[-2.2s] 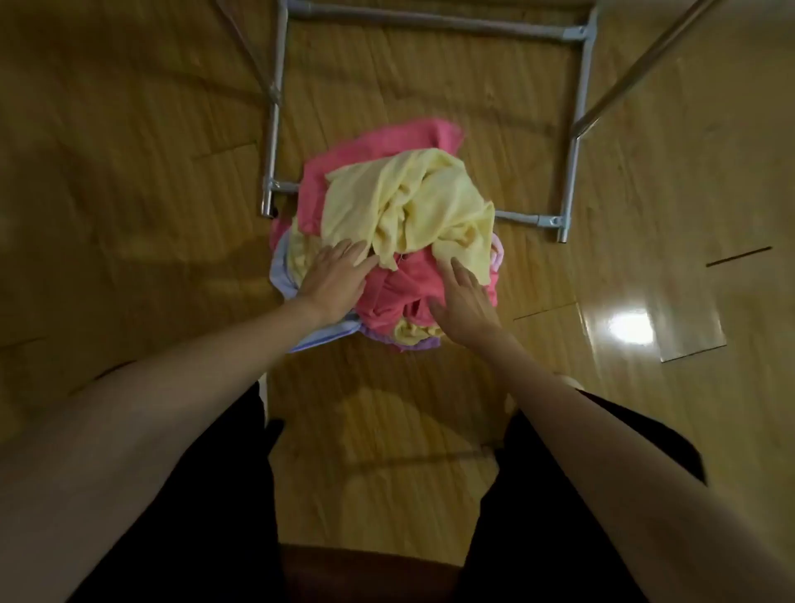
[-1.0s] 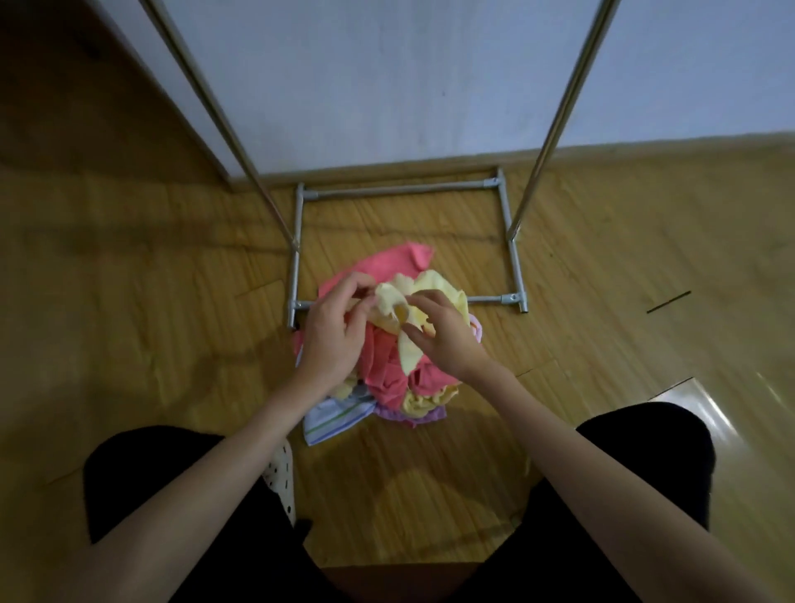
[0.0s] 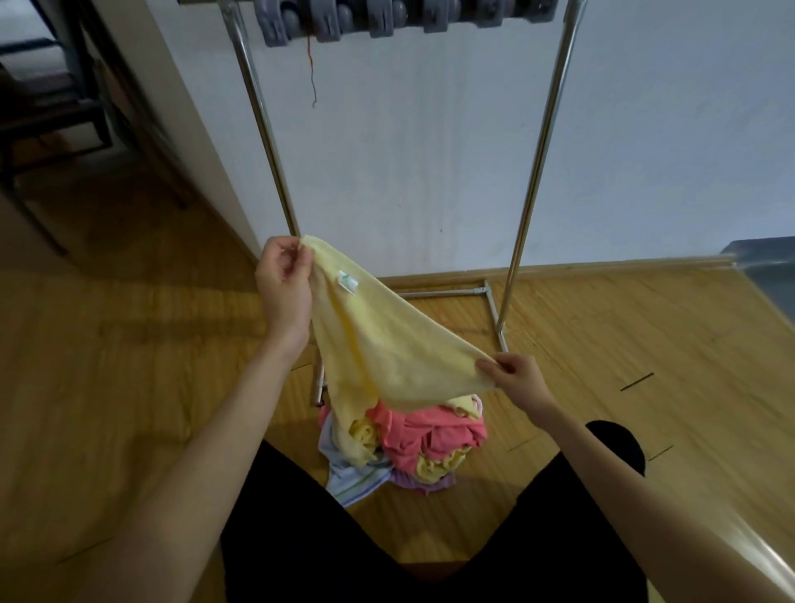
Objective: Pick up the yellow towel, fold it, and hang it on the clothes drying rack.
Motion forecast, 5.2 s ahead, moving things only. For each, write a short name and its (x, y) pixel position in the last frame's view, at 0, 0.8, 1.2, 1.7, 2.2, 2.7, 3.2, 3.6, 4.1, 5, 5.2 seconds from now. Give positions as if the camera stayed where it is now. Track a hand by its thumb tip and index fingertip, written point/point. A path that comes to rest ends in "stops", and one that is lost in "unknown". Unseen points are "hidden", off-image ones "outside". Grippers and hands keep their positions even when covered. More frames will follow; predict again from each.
yellow towel: (379, 342) (399, 382) (395, 379) (382, 383) (396, 399) (407, 389) (425, 364) (433, 372) (432, 366) (418, 364) (424, 366)
left hand: (306, 249)/(305, 246) (348, 364)/(369, 347) (368, 351)/(381, 344) (411, 321)/(408, 307) (417, 304)/(408, 298) (423, 303)/(405, 299) (380, 367)/(385, 350) (401, 345)/(405, 329) (369, 300)/(366, 295) (379, 358)/(410, 343) (389, 353)/(407, 353)
right hand: (480, 364)/(485, 381) (465, 304)/(452, 317) (438, 303)/(437, 311) (427, 290)/(410, 296) (422, 302)/(407, 295) (417, 306)/(407, 291) (452, 282)/(437, 280) (457, 282)/(443, 283) (497, 284)/(487, 289) (469, 254)/(450, 247) (460, 256)/(441, 246)

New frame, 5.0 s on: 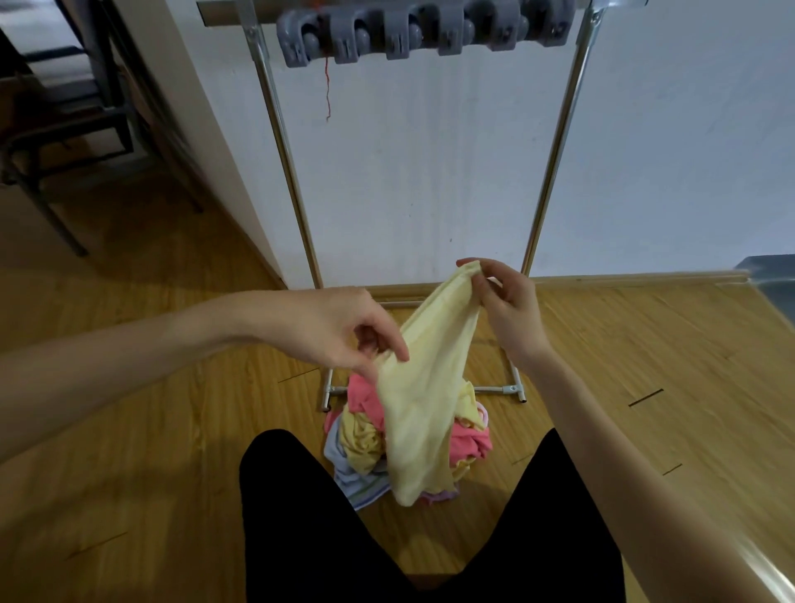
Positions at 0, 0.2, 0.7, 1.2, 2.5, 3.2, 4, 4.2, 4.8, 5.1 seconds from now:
yellow towel: (425, 379) (430, 381) (440, 384) (432, 372) (419, 340) (414, 347) (392, 350) (410, 342) (451, 334) (462, 272)
left hand: (387, 376)/(417, 361) (397, 370)/(415, 371) (446, 347)/(439, 343) (465, 287)/(446, 283) (413, 382)/(409, 366) (405, 323)/(399, 332) (425, 309)/(405, 319) (429, 311)/(416, 325) (413, 315)/(426, 324) (415, 290)/(444, 266)
right hand: (477, 274)/(458, 265) (468, 275)/(450, 265) (475, 277)/(461, 269) (464, 284)/(457, 275) (449, 244)/(446, 236) (503, 331)/(511, 324) (426, 342)/(406, 328) (436, 336)/(429, 339) (499, 330)/(484, 320) (514, 285)/(480, 287)

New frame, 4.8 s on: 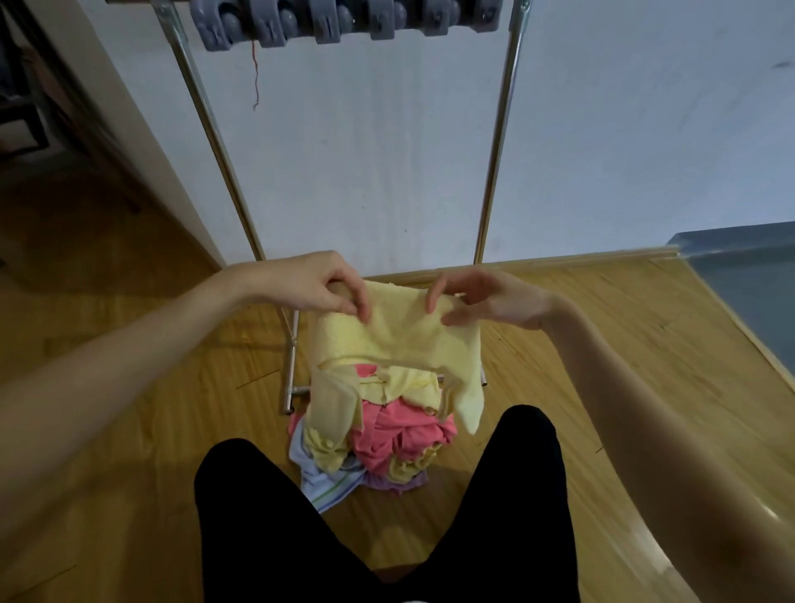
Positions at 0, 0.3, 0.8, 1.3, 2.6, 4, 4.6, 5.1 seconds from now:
yellow towel: (395, 329) (409, 256) (467, 30) outside (501, 89) (463, 117) stops
yellow towel: (407, 387) (407, 387) (407, 387) (407, 387) (407, 387) (407, 387) (407, 387) (369, 331)
left hand: (358, 312)/(372, 321) (360, 286)/(389, 260) (391, 102)/(416, 74) outside (478, 159)/(452, 112) (354, 386)/(348, 375) (353, 393)/(360, 387) (367, 402)/(374, 393)
right hand: (445, 321)/(430, 313) (459, 275)/(427, 279) (517, 105)/(480, 92) outside (496, 116)/(527, 74) (414, 374)/(411, 358) (405, 395)/(392, 383) (394, 391)/(393, 393)

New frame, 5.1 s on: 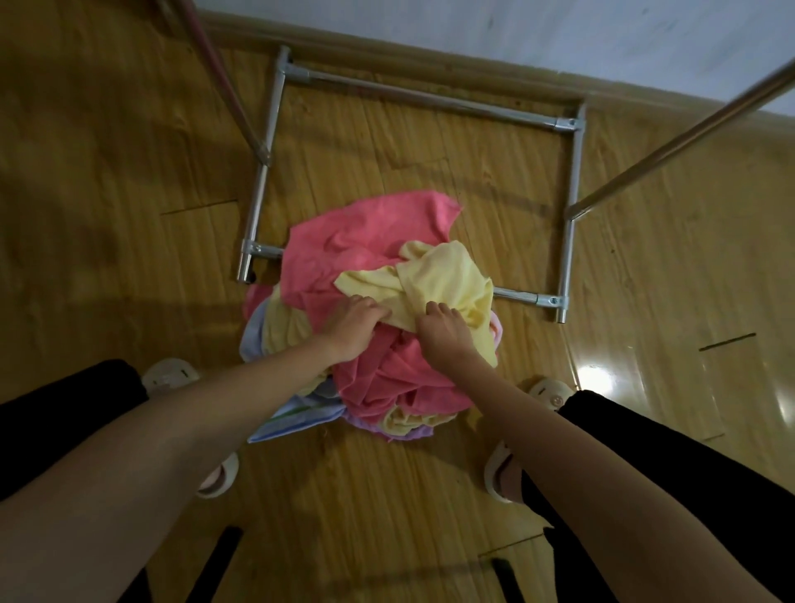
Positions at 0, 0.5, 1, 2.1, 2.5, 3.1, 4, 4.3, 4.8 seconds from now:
yellow towel: (429, 288) (425, 321) (412, 481) hidden hidden hidden hidden hidden hidden
left hand: (372, 328)/(388, 312) (373, 375)/(375, 381) outside unknown
right hand: (424, 326)/(421, 325) (429, 393)/(432, 376) outside/(583, 591) unknown

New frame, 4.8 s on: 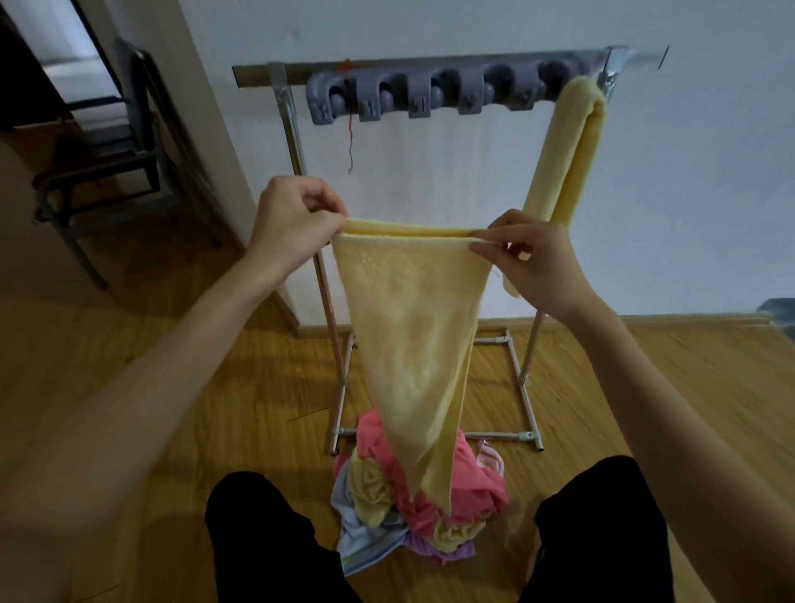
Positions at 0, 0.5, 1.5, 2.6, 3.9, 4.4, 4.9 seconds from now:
yellow towel: (412, 336) (431, 332) (468, 397) (465, 391) (439, 345) (445, 338) (399, 373)
left hand: (342, 221)/(352, 216) (362, 195)/(378, 195) (425, 356)/(468, 338) (478, 290)/(464, 287) (431, 377)/(422, 339) (431, 387)/(426, 381) (431, 351)/(405, 356)
right hand: (476, 243)/(469, 238) (508, 208)/(497, 206) (490, 262)/(484, 255) (487, 273)/(480, 266) (466, 235)/(450, 219) (520, 229)/(511, 217) (496, 402)/(499, 379)

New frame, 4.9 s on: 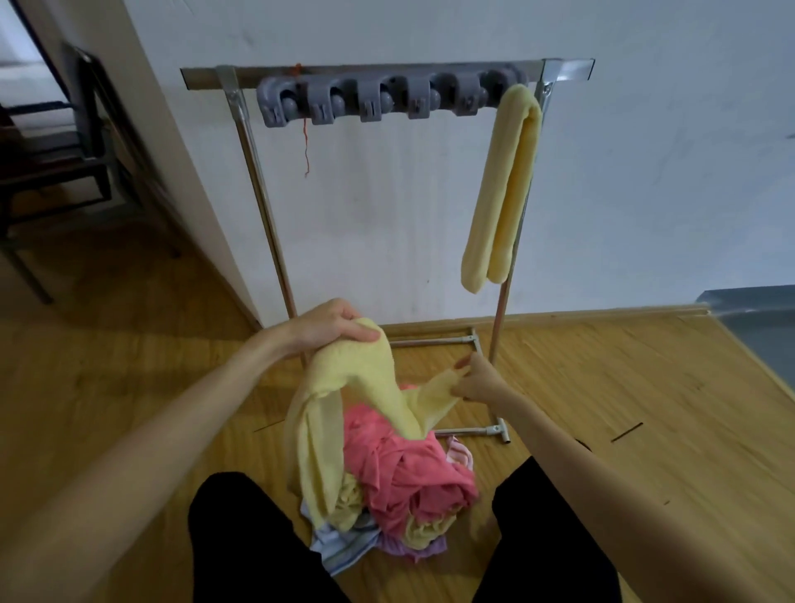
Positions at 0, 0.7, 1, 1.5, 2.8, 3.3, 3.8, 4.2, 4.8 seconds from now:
yellow towel: (358, 367) (360, 383) (408, 367) (450, 338) (537, 62) (526, 110) (517, 123) (526, 136) (529, 192)
left hand: (384, 341)/(360, 347) (395, 359)/(370, 372) (388, 363)/(370, 368) (426, 299)/(437, 304) (472, 111)/(488, 100) (495, 163)/(513, 114) (481, 186)/(490, 149) (476, 244)/(447, 210) (443, 254)/(434, 245)
right hand: (455, 392)/(458, 370) (384, 377)/(385, 377) (461, 356)/(451, 353) (512, 363)/(490, 359) (594, 90)/(577, 72) (570, 135)/(555, 131) (538, 169)/(533, 147) (518, 237)/(537, 210) (533, 264)/(531, 271)

